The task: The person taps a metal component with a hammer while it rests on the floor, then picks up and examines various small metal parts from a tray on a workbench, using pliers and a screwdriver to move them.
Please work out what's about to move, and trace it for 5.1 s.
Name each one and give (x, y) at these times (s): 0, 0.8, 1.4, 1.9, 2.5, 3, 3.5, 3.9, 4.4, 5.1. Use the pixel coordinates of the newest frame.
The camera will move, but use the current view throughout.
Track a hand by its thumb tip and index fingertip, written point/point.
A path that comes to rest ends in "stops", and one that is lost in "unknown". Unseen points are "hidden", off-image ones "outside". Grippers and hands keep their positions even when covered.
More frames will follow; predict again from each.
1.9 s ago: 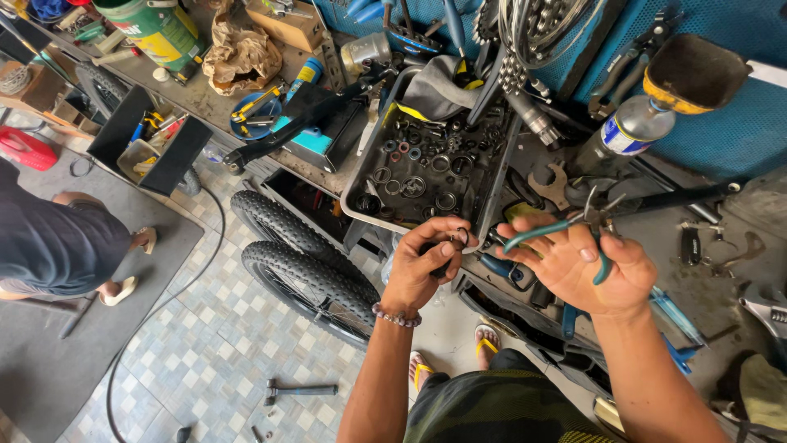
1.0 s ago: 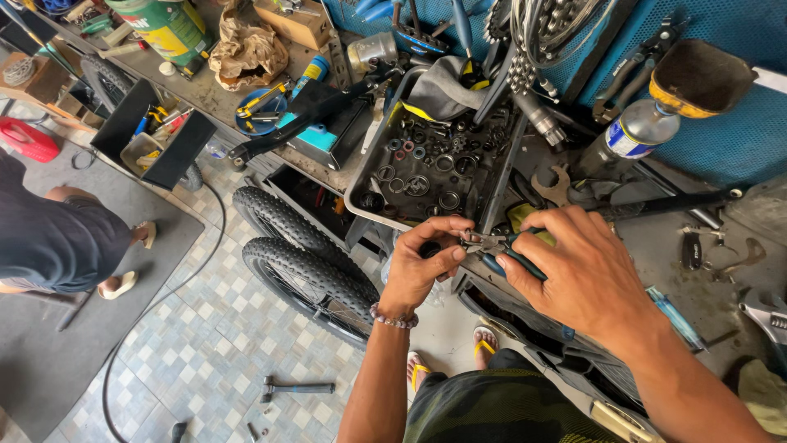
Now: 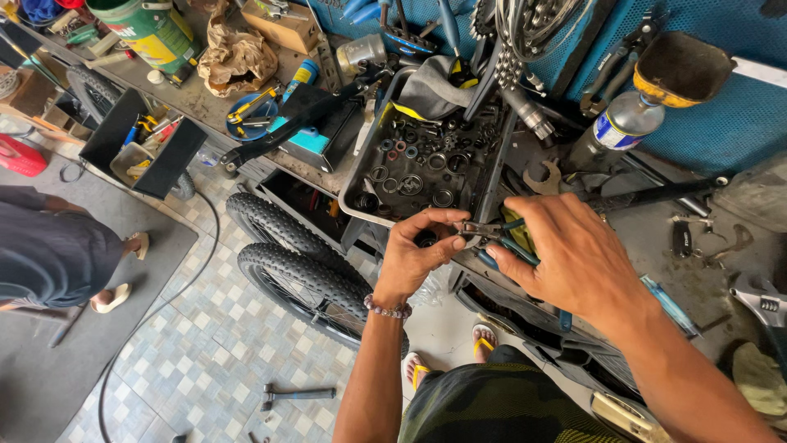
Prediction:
teal-handled pliers: (494, 234) (504, 228) (478, 233) (473, 233) (464, 234) (463, 230) (460, 236) (461, 229) (540, 211) (529, 222)
black cylindrical freehub body: (428, 237) (433, 234) (435, 233) (434, 235) (439, 235) (440, 232) (440, 237) (439, 226) (438, 232) (431, 230)
thin red seal ring: (460, 226) (441, 223) stops
left hand: (465, 244)/(464, 218) (451, 246)/(435, 201) (451, 249)/(450, 215) (446, 251)/(445, 217) (451, 250)/(450, 216) (454, 248)/(452, 213) (455, 252)/(456, 215) (451, 243)/(454, 213) (457, 245)/(437, 219) (459, 248)/(427, 214)
right hand: (495, 253)/(515, 206) (503, 236)/(518, 214) (482, 244)/(500, 221) (476, 244)/(501, 227) (470, 247)/(499, 235) (471, 243)/(496, 227) (478, 244)/(496, 228) (487, 227)/(492, 214) (539, 226)/(558, 197) (524, 230)/(538, 213)

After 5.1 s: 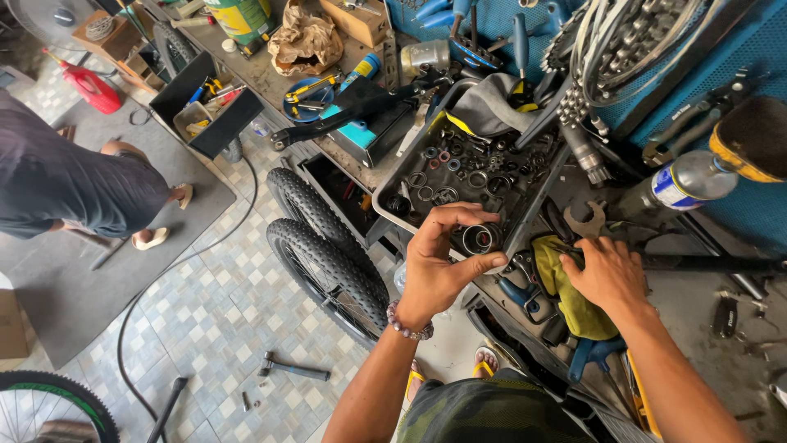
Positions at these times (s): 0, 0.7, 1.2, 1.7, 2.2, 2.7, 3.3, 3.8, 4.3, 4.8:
black cylindrical freehub body: (478, 239) (503, 230) (490, 236) (402, 248) (304, 328) (245, 408) (250, 374) (266, 364) (258, 363) (258, 363)
small silver metal sleeve: hidden hidden hidden hidden hidden (297, 351) (297, 351) (297, 351) (292, 351) (279, 355)
left hand: (503, 263)/(478, 221) (510, 245)/(501, 213) (487, 250)/(488, 217) (424, 252)/(408, 238) (357, 309)/(339, 292) (298, 375)/(277, 370) (279, 368)/(267, 367) (288, 359)/(280, 357) (294, 361)/(273, 357) (293, 370)/(280, 369)
right hand: (564, 259)/(581, 245) (564, 267)/(575, 253) (504, 249)/(524, 251) (570, 257)/(589, 244) (356, 272)/(360, 266) (238, 360)/(242, 354) (259, 348)/(258, 346) (299, 358)/(292, 351) (297, 354)/(295, 347) (284, 358)/(280, 352)

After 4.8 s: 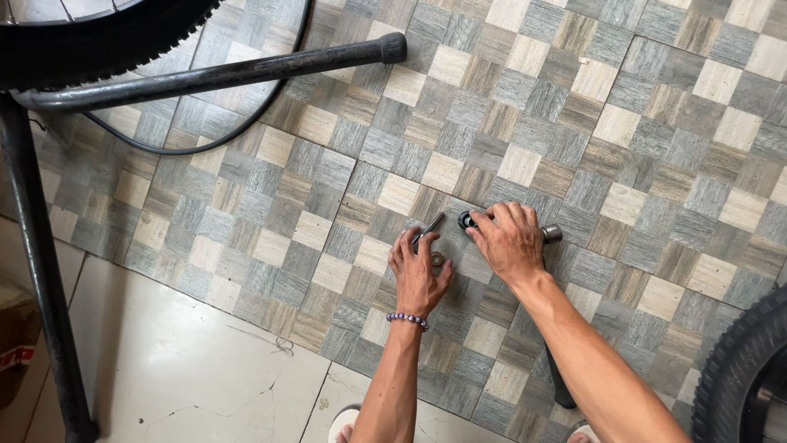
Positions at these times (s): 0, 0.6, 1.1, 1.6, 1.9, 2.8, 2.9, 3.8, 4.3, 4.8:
black-handled hammer: (547, 322) (547, 322) (547, 322) (547, 322) (547, 322) (547, 322) (547, 322) (552, 320) (551, 313) (580, 295)
small rusty ring bearing: (437, 260) (437, 258) (436, 257) (437, 259) (440, 262) (441, 254) (461, 240) (470, 229) (467, 225) (471, 219)
left hand: (449, 266)/(435, 235) (448, 264)/(435, 240) (450, 262)/(435, 240) (454, 259)/(439, 240) (457, 256)/(443, 239) (446, 262)/(437, 249) (464, 251)/(455, 233) (473, 239)/(466, 222) (471, 238)/(465, 218) (474, 237)/(462, 204)
right hand: (468, 234)/(473, 213) (471, 238)/(471, 218) (478, 235)/(477, 222) (472, 236)/(473, 225) (473, 234)/(475, 227) (532, 203)/(539, 189) (535, 192)/(542, 178) (535, 289)/(554, 279) (530, 298)/(557, 277) (542, 262)/(548, 264)

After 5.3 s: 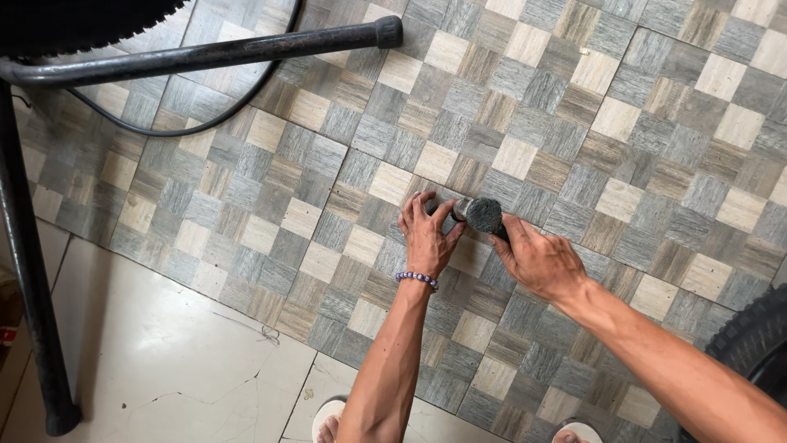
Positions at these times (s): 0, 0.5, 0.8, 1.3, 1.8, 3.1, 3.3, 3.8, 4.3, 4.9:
black-handled hammer: (504, 234) (504, 234) (506, 227) (507, 232) (498, 233) (513, 212) (549, 235) (552, 230) (601, 261) (552, 244)
left hand: (464, 228)/(456, 202) (464, 228)/(455, 203) (463, 229)/(455, 207) (462, 230)/(454, 210) (462, 231)/(453, 208) (464, 227)/(458, 205) (466, 230)/(464, 212) (446, 210)/(458, 208) (431, 199)/(452, 197) (431, 213)/(456, 205)
right hand: (496, 242)/(503, 218) (495, 241)/(507, 224) (497, 235)/(506, 223) (494, 237)/(503, 218) (489, 238)/(501, 222) (499, 214)/(516, 208) (518, 204)/(532, 194) (525, 213)/(543, 213) (545, 239)/(553, 216) (549, 254)/(560, 241)

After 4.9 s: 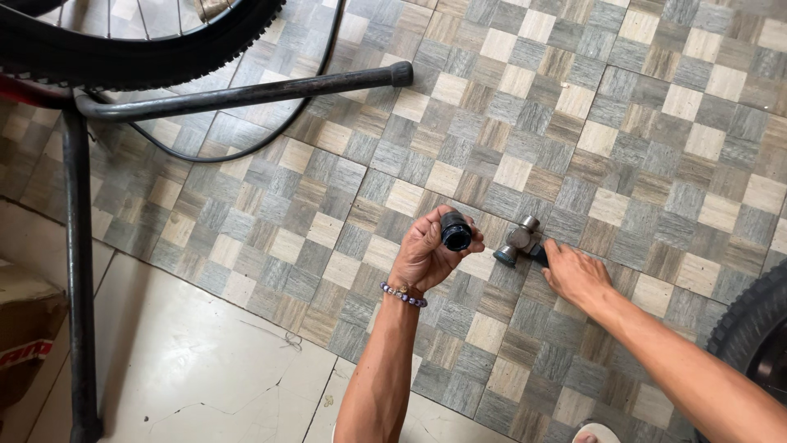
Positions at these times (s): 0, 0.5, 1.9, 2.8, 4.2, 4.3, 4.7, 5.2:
black cylindrical freehub body: (455, 230) (467, 221) (512, 200) (503, 209) (477, 191) (477, 190) (477, 189) (485, 200)
black-handled hammer: (547, 258) (535, 226) stops
left hand: (433, 225)/(455, 218) (447, 218)/(461, 204) (439, 196)/(441, 190) (483, 209)/(504, 186) (482, 210)/(468, 170) (482, 210)/(468, 170) (479, 208)/(467, 169) (459, 198)/(497, 188)
right hand: (546, 269)/(556, 257) (507, 208)/(500, 206) (497, 221)/(491, 194) (489, 234)/(482, 194) (501, 214)/(508, 185) (501, 214)/(509, 185) (498, 215)/(508, 185) (489, 236)/(503, 191)

